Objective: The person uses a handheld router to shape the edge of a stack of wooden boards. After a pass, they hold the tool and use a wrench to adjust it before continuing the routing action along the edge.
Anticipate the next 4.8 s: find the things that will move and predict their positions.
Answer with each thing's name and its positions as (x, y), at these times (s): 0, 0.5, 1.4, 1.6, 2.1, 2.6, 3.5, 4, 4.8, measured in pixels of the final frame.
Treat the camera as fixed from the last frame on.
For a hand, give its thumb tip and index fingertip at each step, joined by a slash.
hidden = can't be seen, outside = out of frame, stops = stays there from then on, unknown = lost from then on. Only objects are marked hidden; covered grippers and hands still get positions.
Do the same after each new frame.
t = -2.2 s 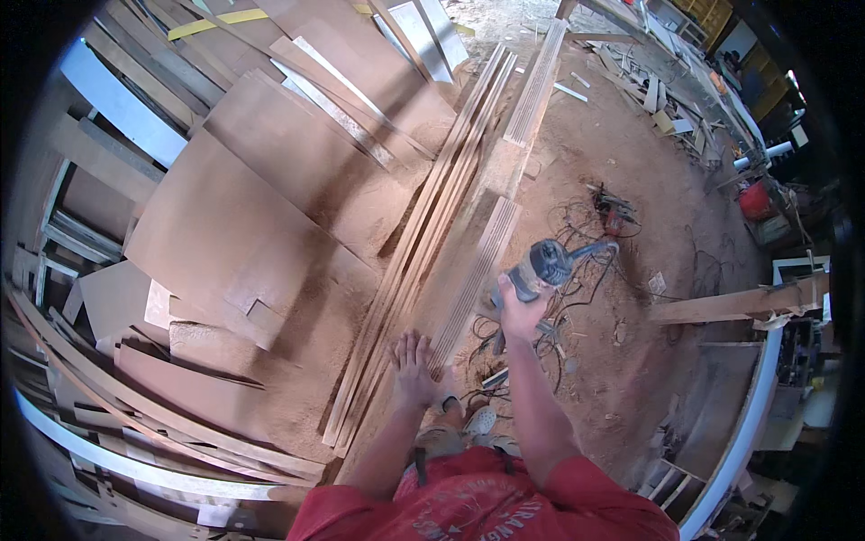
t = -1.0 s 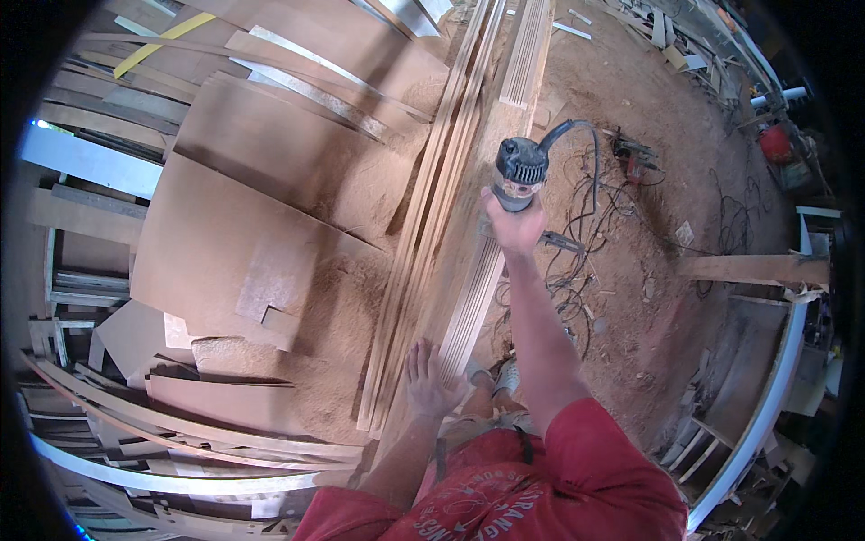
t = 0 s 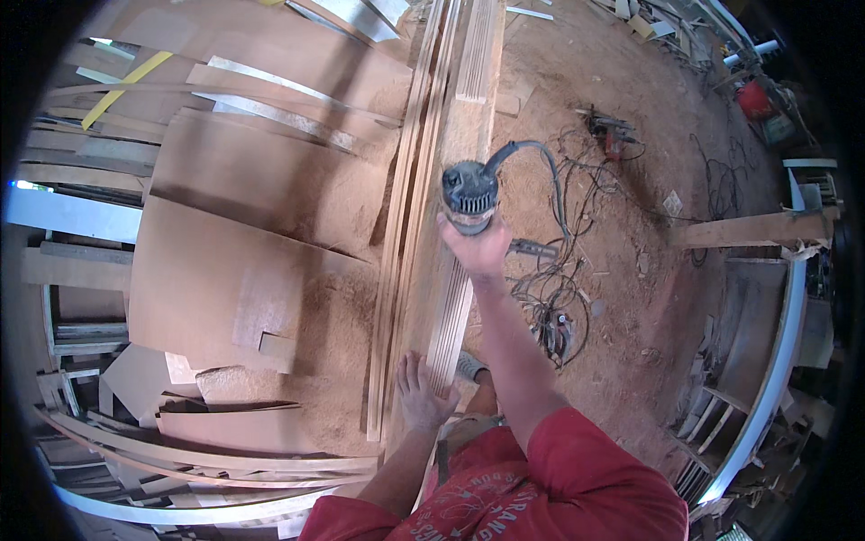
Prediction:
corded handheld trim router: (469, 200) (476, 154) (457, 210) (462, 175) (469, 147) (444, 238) (450, 202) (445, 230) (443, 245)
stack of thin wooden boards: (449, 335) (446, 335) (440, 345) (440, 341) (443, 335) (436, 351) stops
right hand: (442, 217)/(470, 200) (445, 176)/(473, 165) (433, 224)/(465, 213) (438, 192)/(469, 178) (442, 166)/(471, 156) (427, 246)/(459, 226) (427, 220)/(459, 211) (426, 240)/(464, 213) (425, 253)/(460, 231)

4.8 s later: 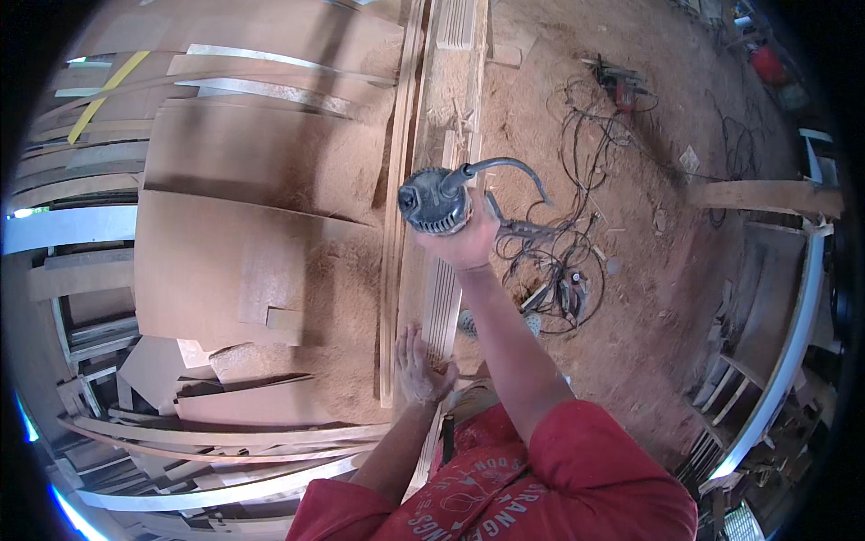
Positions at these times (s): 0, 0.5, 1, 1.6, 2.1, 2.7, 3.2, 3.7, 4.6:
corded handheld trim router: (437, 204) (450, 135) (440, 190) (450, 158) (462, 112) (505, 56) (555, 242) (496, 210) (546, 245)
stack of thin wooden boards: (441, 311) (443, 305) (442, 307) (443, 306) (445, 304) (447, 300) (454, 291) (460, 300) (442, 282)
left hand: (448, 359)/(419, 331) (450, 359)/(420, 331) (450, 358)/(421, 329) (449, 359)/(418, 332) (453, 361)/(419, 330) (452, 357)/(422, 329) (459, 338)/(428, 309) (446, 333)/(420, 312) (453, 340)/(421, 311)
right hand: (417, 213)/(454, 187) (426, 155)/(459, 135) (415, 207)/(451, 188) (423, 170)/(463, 144) (434, 129)/(461, 108) (459, 75)/(483, 65) (512, 248)/(546, 218) (451, 229)/(468, 220) (494, 261)/(519, 241)

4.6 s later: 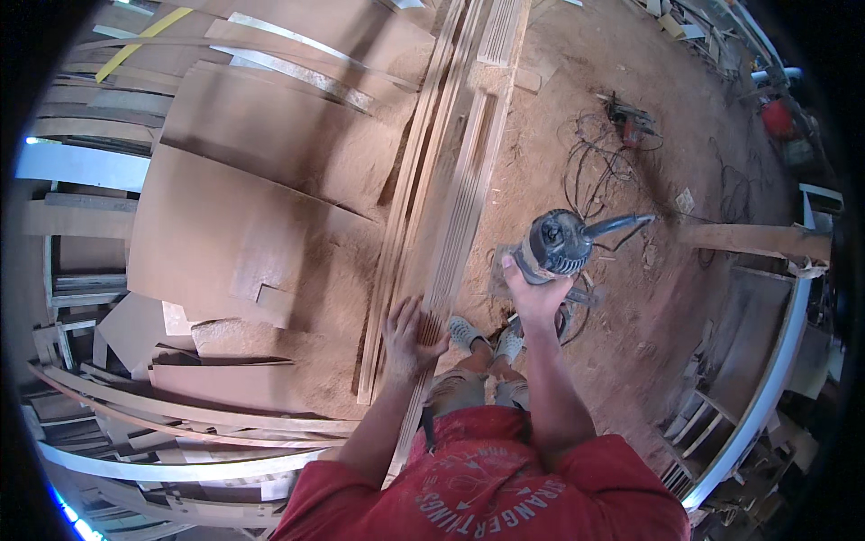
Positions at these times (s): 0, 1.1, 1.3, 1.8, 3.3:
corded handheld trim router: (551, 249) (491, 186) (496, 152) (482, 165) (479, 165)
stack of thin wooden boards: (445, 277) (456, 291) stops
left hand: (448, 334)/(421, 302) (451, 352)/(424, 310) (451, 353)/(424, 312) (446, 352)/(420, 312) (443, 352)/(420, 313)
right hand: (503, 256)/(527, 242) (454, 199)/(478, 197) (461, 167)/(491, 157) (448, 182)/(477, 176) (455, 177)/(485, 166)

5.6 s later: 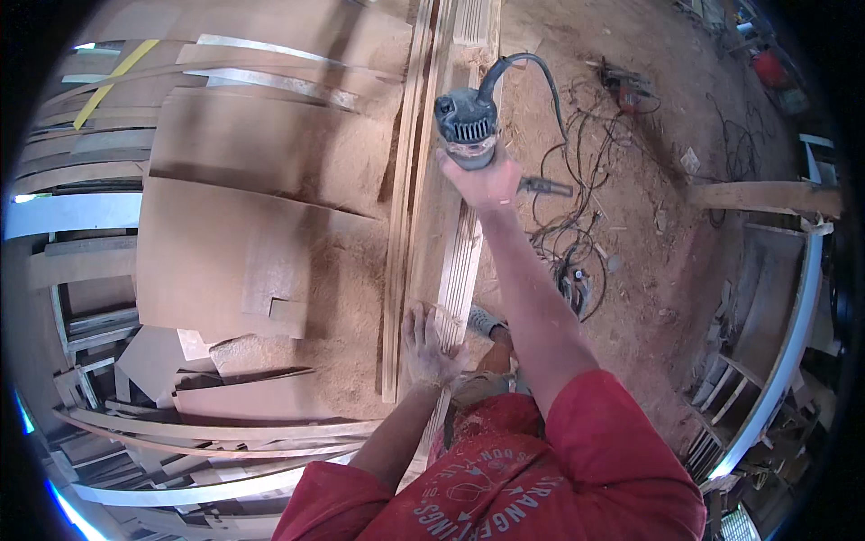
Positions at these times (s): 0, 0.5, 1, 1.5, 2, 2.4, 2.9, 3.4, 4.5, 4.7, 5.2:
corded handheld trim router: (468, 128) (454, 222) (471, 119) (458, 219) (475, 129) (480, 75) (451, 224) (474, 129) (464, 169) (452, 213) (454, 222)
right hand: (443, 151)/(477, 143) (429, 229)/(466, 204) (444, 146)/(476, 128) (438, 222)/(467, 198) (444, 144)/(480, 117) (452, 99)/(481, 77) (437, 223)/(463, 202) (444, 135)/(470, 114) (441, 187)/(467, 159) (435, 237)/(464, 222) (428, 220)/(465, 189)

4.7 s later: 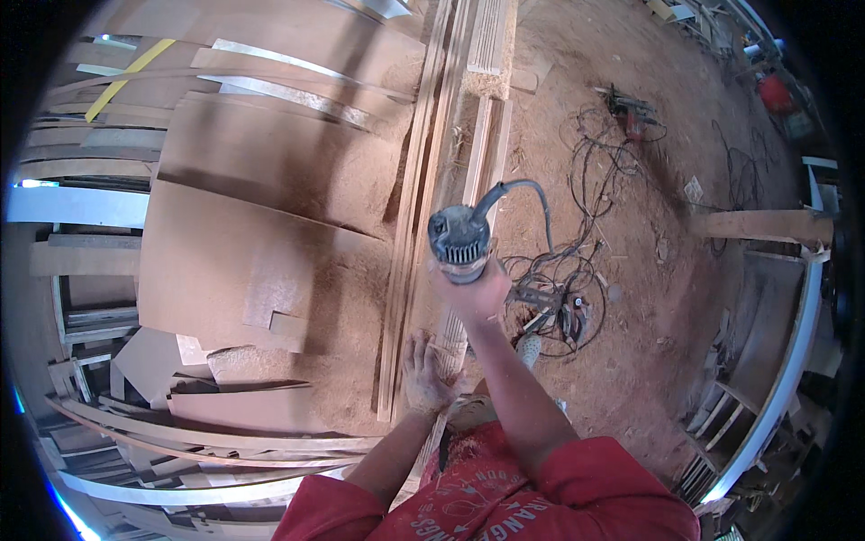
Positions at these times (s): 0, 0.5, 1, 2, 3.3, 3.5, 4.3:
corded handheld trim router: (459, 243) (461, 252) (458, 280) (450, 284) (480, 252) (481, 212) (596, 361)
stack of thin wooden boards: (453, 325) (458, 317) (451, 335) (450, 343) (460, 334) (459, 335) (451, 328)
right hand: (441, 266)/(470, 252) (436, 249)/(473, 220) (428, 293)/(463, 275) (429, 301)/(461, 281) (443, 261)/(475, 233) (445, 233)/(477, 206) (570, 367)/(586, 349)

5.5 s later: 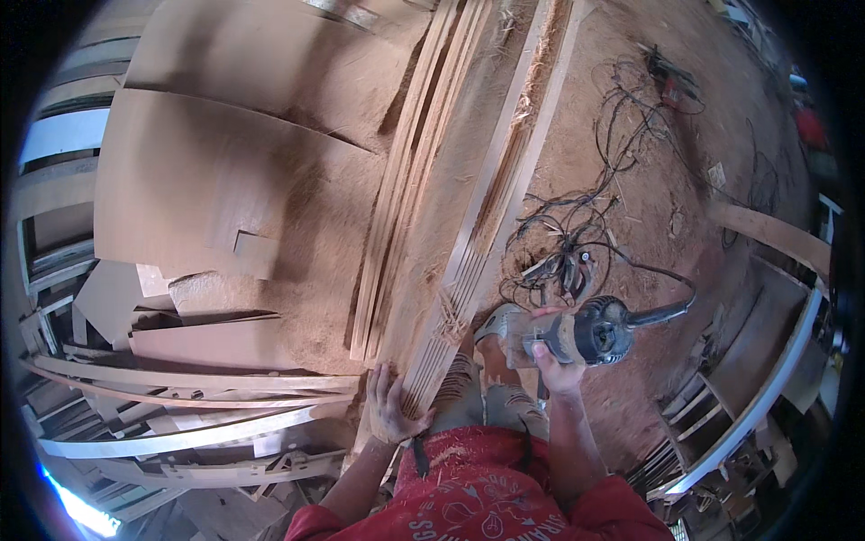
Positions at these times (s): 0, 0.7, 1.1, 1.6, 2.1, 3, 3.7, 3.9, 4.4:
corded handheld trim router: (578, 334) (581, 339) (559, 327) (579, 356) (562, 392) (686, 396) (652, 413) (649, 418) (655, 396)
left hand: (435, 409)/(401, 374) (432, 406)/(400, 374) (434, 405)/(403, 372) (467, 405)/(452, 369) (554, 413)/(573, 360) (534, 380)/(523, 362) (644, 400)/(684, 408) (648, 403)/(690, 421) (623, 404)/(656, 371)
right hand: (528, 347)/(556, 311) (528, 349)/(556, 313) (493, 338)/(523, 293) (529, 368)/(554, 333) (536, 413)/(549, 359) (693, 394)/(686, 372) (685, 402)/(660, 373) (685, 405)/(658, 380) (691, 401)/(648, 415)

